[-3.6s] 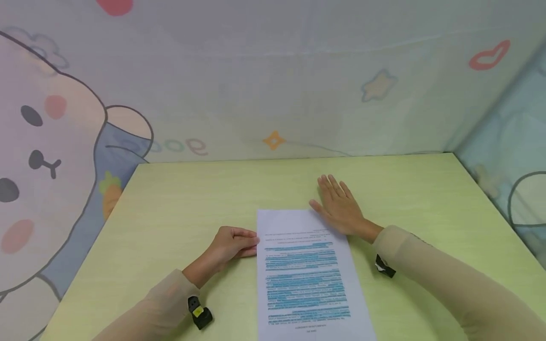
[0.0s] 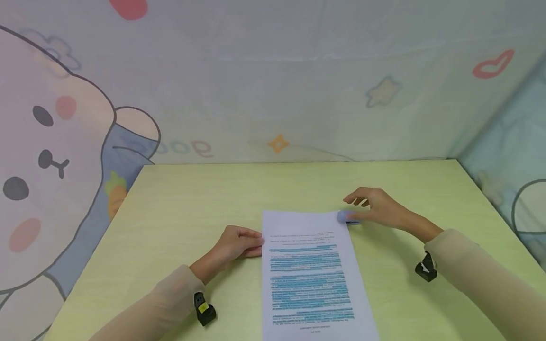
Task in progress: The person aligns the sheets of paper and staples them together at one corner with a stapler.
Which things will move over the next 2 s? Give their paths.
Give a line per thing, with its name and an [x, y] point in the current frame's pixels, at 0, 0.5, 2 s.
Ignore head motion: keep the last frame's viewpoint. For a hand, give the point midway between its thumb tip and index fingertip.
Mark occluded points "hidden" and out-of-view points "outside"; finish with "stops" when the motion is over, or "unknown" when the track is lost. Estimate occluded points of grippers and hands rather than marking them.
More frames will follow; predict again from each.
small light blue stapler: [349, 217] [348, 217] [388, 220]
right hand: [339, 207] [344, 215] [383, 217]

